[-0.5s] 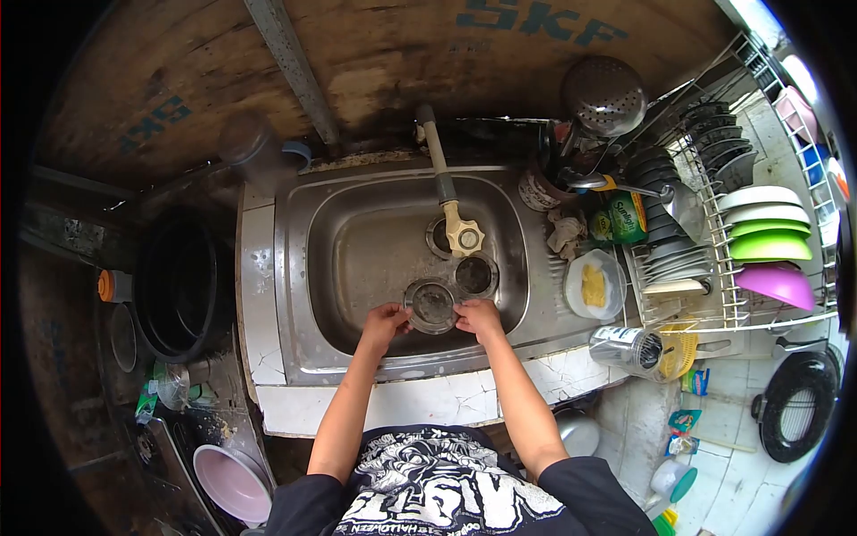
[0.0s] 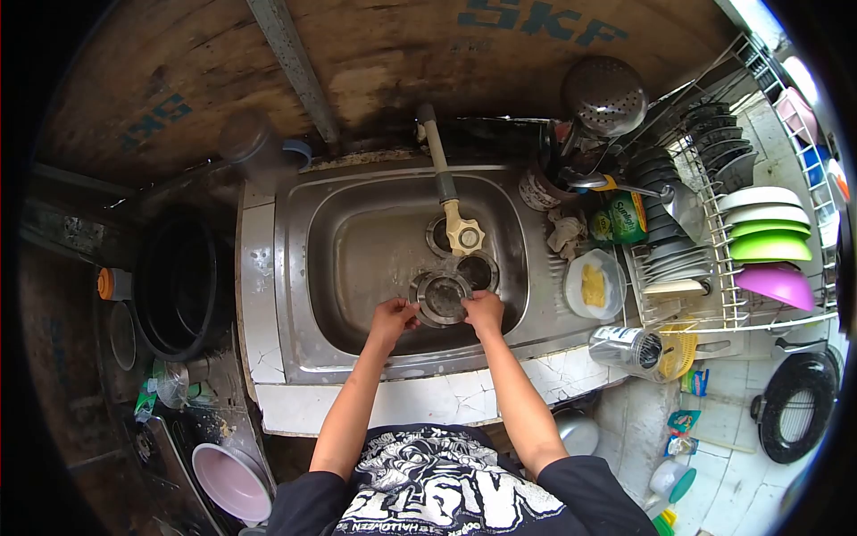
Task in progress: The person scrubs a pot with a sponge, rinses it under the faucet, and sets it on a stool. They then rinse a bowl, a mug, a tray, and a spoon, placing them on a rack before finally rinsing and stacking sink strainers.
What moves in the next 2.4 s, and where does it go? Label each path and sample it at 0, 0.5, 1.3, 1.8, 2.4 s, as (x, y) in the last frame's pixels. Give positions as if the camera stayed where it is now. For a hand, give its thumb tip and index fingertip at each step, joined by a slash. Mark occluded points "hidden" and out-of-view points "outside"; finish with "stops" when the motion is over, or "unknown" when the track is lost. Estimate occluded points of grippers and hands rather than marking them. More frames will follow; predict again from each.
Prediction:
round metal sink strainer with wide rim: (443, 299) (473, 276) (478, 264) (529, 255) (525, 247)
round metal mesh sink strainer: (428, 296) (429, 288) (429, 281) (449, 278) (449, 282)
left hand: (416, 303)/(413, 310) (413, 294)/(413, 299) (411, 289)/(412, 293) (428, 286)/(430, 288) (424, 288)/(428, 290)
right hand: (461, 301)/(470, 296) (492, 281)/(494, 278) (497, 271)/(499, 268) (550, 272)/(553, 268) (546, 262)/(550, 258)

